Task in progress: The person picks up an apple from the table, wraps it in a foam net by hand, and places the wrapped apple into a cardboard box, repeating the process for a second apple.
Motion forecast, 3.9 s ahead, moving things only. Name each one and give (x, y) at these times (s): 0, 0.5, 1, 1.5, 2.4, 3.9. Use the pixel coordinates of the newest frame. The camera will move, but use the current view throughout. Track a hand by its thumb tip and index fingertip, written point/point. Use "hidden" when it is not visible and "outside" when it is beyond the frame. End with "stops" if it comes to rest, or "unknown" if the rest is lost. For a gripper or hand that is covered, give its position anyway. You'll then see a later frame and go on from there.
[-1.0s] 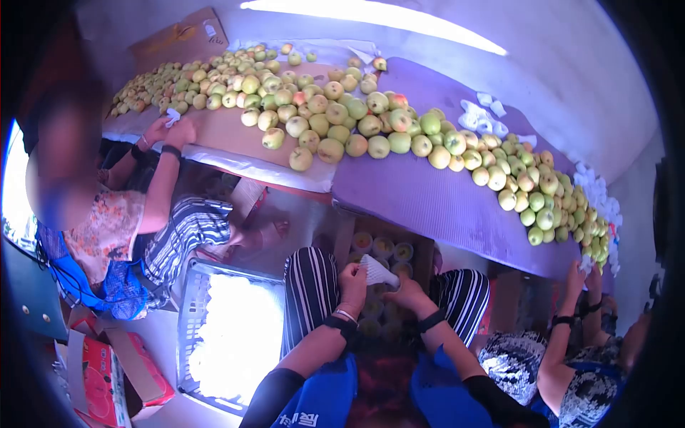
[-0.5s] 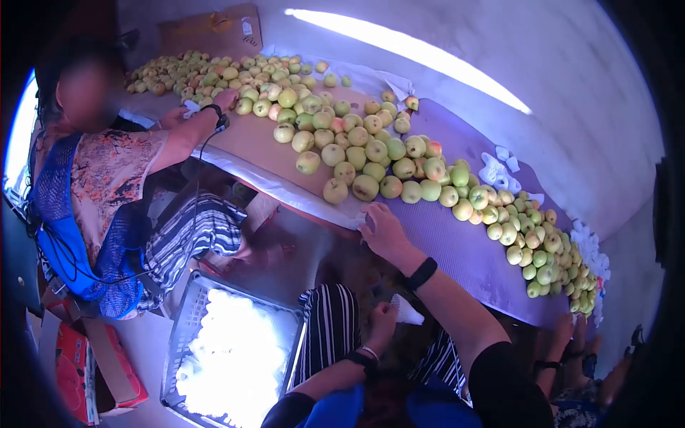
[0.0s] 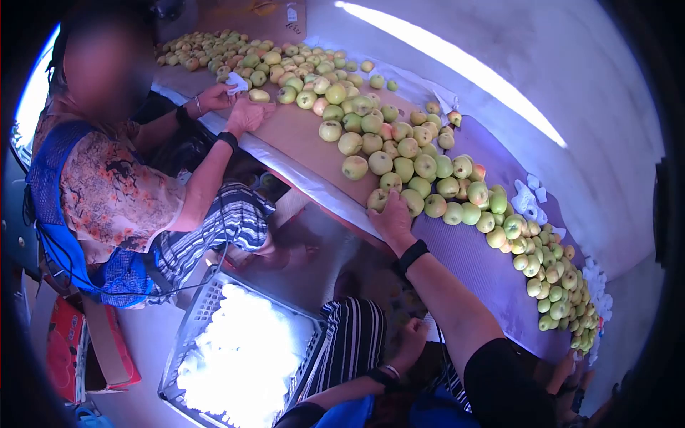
yellow-green apple: (379, 200) (392, 217) (451, 321) (445, 338) (426, 344) (426, 336)
white foam net sleeve: (431, 326) (431, 329) (414, 326) (409, 328) (425, 334) (433, 330)
left hand: (426, 324)/(427, 327) (423, 322)/(421, 327) (408, 325)/(404, 325) (407, 329)/(403, 327) (417, 334)/(417, 332) (429, 339)/(425, 327)
right hand: (371, 213)/(391, 195) (398, 224)/(396, 210) (464, 325)/(449, 314) (454, 344)/(443, 332) (424, 351)/(424, 339) (440, 340)/(442, 333)

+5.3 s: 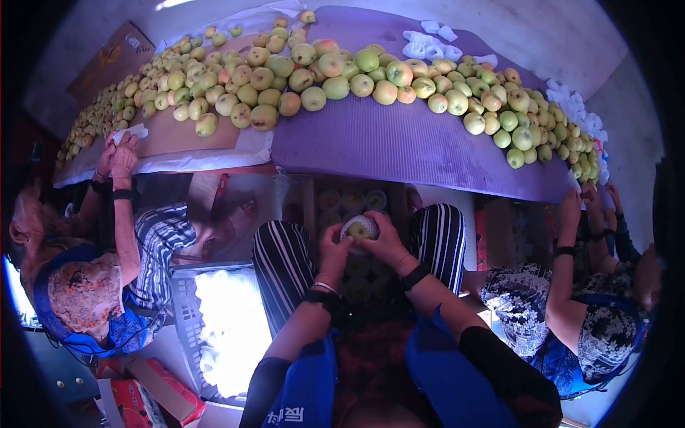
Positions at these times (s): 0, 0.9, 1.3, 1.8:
right hand: (361, 240)/(368, 214) (375, 219)/(382, 212) (364, 237)/(367, 223) (362, 237)/(372, 216)

